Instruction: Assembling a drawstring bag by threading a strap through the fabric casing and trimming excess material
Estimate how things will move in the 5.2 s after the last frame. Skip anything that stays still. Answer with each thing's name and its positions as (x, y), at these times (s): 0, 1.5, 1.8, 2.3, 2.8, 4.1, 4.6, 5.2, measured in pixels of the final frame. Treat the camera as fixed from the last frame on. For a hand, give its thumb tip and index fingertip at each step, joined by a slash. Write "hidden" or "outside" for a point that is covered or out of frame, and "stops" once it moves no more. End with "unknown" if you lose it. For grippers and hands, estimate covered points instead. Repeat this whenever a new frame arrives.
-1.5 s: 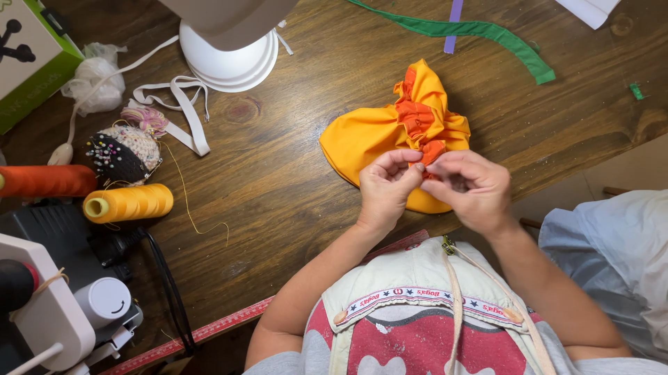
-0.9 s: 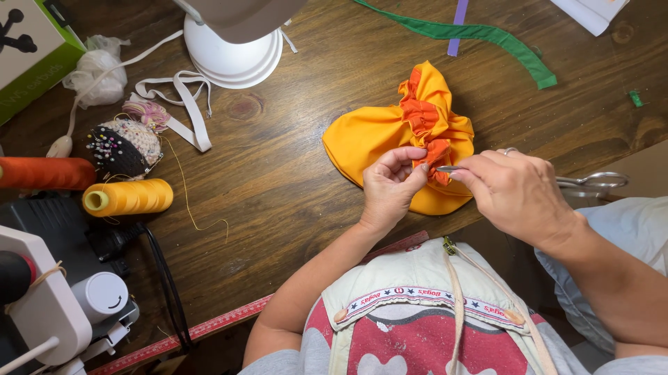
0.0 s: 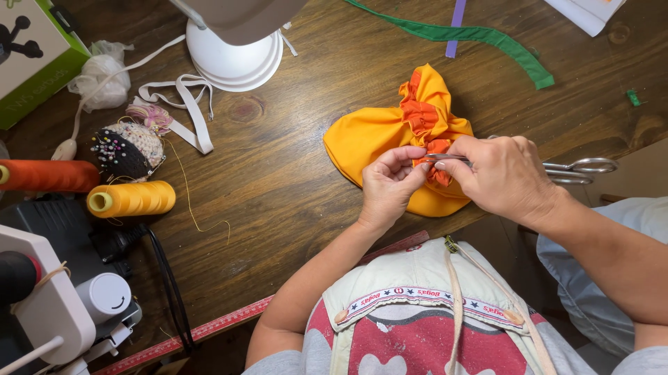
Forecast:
yellow and orange fabric bag: (402, 135) (388, 151) (406, 136) (398, 149) (399, 151) (433, 148) (405, 146) (422, 166)
silver scissors: (543, 169) (487, 206) (491, 216) (484, 209) (477, 203) (500, 179) (545, 149) (538, 137)
left hand: (427, 167)/(423, 153) (438, 180)/(428, 162) (433, 174)/(437, 182) (442, 169)/(432, 193) (444, 185)/(450, 171) (447, 191)/(447, 187) (412, 172)/(406, 189) (400, 200)/(393, 219)
right hand: (443, 166)/(457, 160) (450, 158)/(458, 180) (455, 165)/(460, 187) (446, 180)/(456, 197) (460, 185)/(464, 199) (468, 184)/(478, 194) (478, 110)/(488, 103) (436, 178)/(425, 173)

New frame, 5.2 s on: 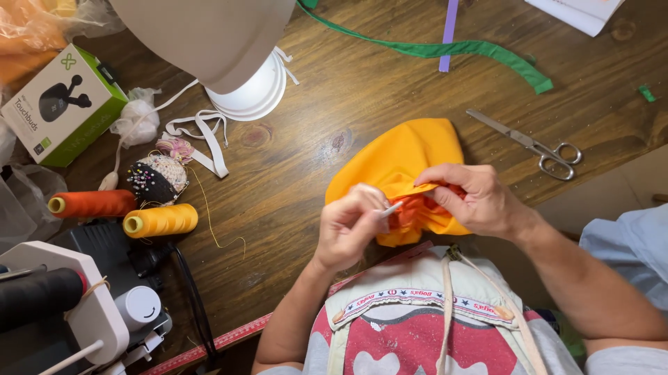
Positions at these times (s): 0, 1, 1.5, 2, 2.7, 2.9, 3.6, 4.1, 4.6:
yellow and orange fabric bag: (407, 174) (430, 183) (406, 184) (404, 191) (434, 186) (437, 192) (432, 181) (443, 188) (432, 183)
left hand: (385, 208)/(381, 226) (421, 231)/(413, 235) (433, 253)/(408, 243) (408, 245)/(385, 261) (419, 242)/(421, 239) (388, 240)/(385, 253) (400, 234)/(398, 233) (393, 236)/(395, 248) (421, 256)/(418, 260)
right hand: (425, 185)/(414, 180) (424, 247)/(438, 237) (424, 236)/(430, 235) (437, 227)/(438, 225) (446, 248)/(436, 219) (484, 230)/(479, 220) (437, 243)/(430, 237) (477, 228)/(467, 220) (445, 259)/(445, 249)

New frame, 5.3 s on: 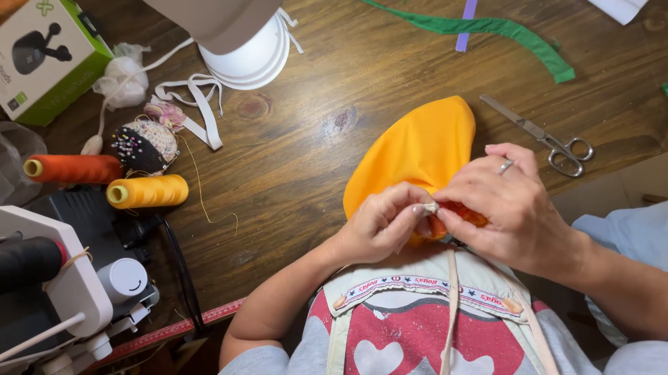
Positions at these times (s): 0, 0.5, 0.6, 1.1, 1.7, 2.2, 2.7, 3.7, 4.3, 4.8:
yellow and orange fabric bag: (415, 161) (415, 151) (420, 156) (434, 134) (436, 132) (441, 137) (443, 136) stops
green-handled thread snips: hidden hidden hidden (491, 242) (475, 200) (472, 197) (472, 199) stops
left hand: (422, 209)/(433, 213) (426, 197)/(432, 200) (430, 194)/(438, 199) (462, 167)/(470, 164) (455, 168)/(462, 165) (457, 172)/(464, 167) (458, 173)/(465, 168) (461, 177)/(469, 166) (464, 186)/(472, 175) (464, 188)/(473, 176)
right hand: (437, 209)/(436, 201) (441, 196)/(447, 195) (453, 221)/(461, 218) (489, 270)/(487, 267) (458, 209)/(455, 204) (458, 204)/(454, 211) (458, 206)/(452, 207) (480, 185)/(456, 210) (485, 193)/(463, 219) (484, 192)/(465, 220)

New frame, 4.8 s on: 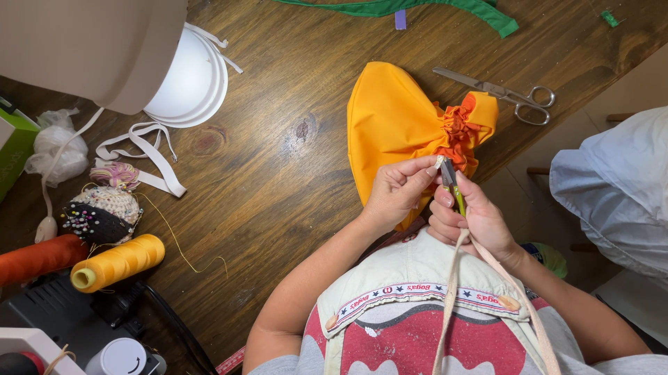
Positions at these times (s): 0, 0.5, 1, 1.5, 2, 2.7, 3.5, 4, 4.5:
yellow and orange fabric bag: (408, 126) (409, 128) (408, 130) (408, 130) (419, 128) (424, 135) (417, 135) (412, 136) (406, 138)
green-handled thread snips: (453, 185) (452, 184) (457, 195) (458, 197) (462, 204) (474, 195) (455, 190) (458, 190) (448, 198)
left hand: (438, 171)/(444, 157) (436, 176)/(443, 161) (436, 175)/(446, 165) (438, 174)/(447, 169) (442, 189)/(450, 185) (443, 188)/(454, 190) (431, 185)/(431, 189) (431, 188)/(439, 190) (429, 197)/(438, 195)
right hand: (459, 172)/(448, 205) (458, 172)/(451, 204) (467, 180)/(454, 213) (465, 182)/(454, 216) (460, 190)/(467, 221) (446, 193)/(452, 179) (440, 182)/(443, 175) (445, 182)/(446, 178) (434, 187)/(435, 184)

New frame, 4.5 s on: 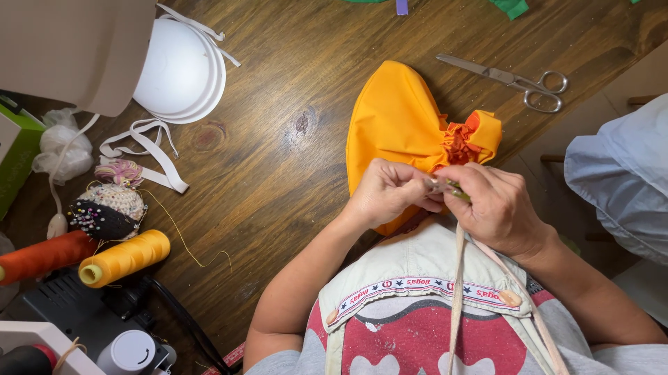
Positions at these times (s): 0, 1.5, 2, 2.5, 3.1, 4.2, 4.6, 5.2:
green-handled thread snips: (453, 191) (474, 201) (472, 198) (467, 196) (465, 197) (476, 209) (465, 197) (464, 198)
left hand: (434, 189)/(444, 187) (444, 191)/(437, 202) (445, 190)/(437, 199) (443, 189)/(437, 199) (444, 187)/(441, 198) (446, 188)/(445, 193) stops
right hand: (439, 179)/(439, 176) (485, 202)/(493, 235) (481, 199)/(496, 231) (473, 197)/(493, 227) (469, 202)/(484, 228) (476, 194)/(481, 230) (469, 196)/(482, 229) (471, 202)/(483, 232)

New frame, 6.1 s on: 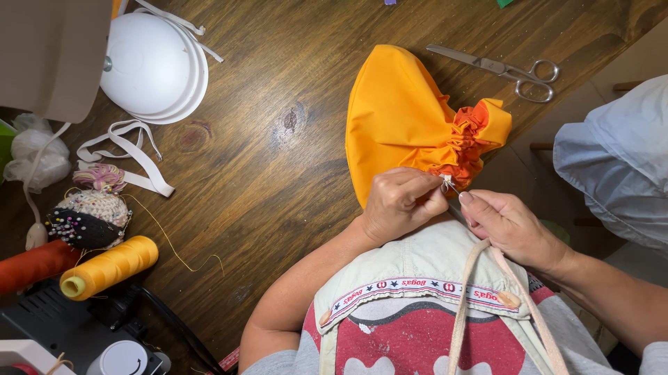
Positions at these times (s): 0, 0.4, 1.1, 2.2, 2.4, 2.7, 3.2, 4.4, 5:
yellow and orange fabric bag: (413, 122) (412, 122) (411, 124) (416, 124) (418, 124) (417, 125) (417, 128) (418, 126) (402, 155)
green-handled thread snips: (458, 193) (478, 192) (467, 189) (472, 179) (478, 179) (470, 188) (517, 201) (503, 186) (505, 160)
left hand: (440, 185)/(439, 184) (439, 185)/(441, 189) (447, 194)/(442, 198) (429, 180)/(423, 163) (433, 180)/(434, 163) (436, 182)/(441, 180) (435, 182)/(440, 179) (435, 179)/(424, 174) (397, 177)/(386, 191)
right hand: (464, 197)/(479, 225) (456, 196)/(459, 190) (454, 196)/(458, 182) (437, 185)/(436, 174) (449, 180)/(450, 172) (463, 185)/(461, 173) (490, 202)/(494, 201) (468, 180)/(480, 161) (482, 153)/(487, 148)

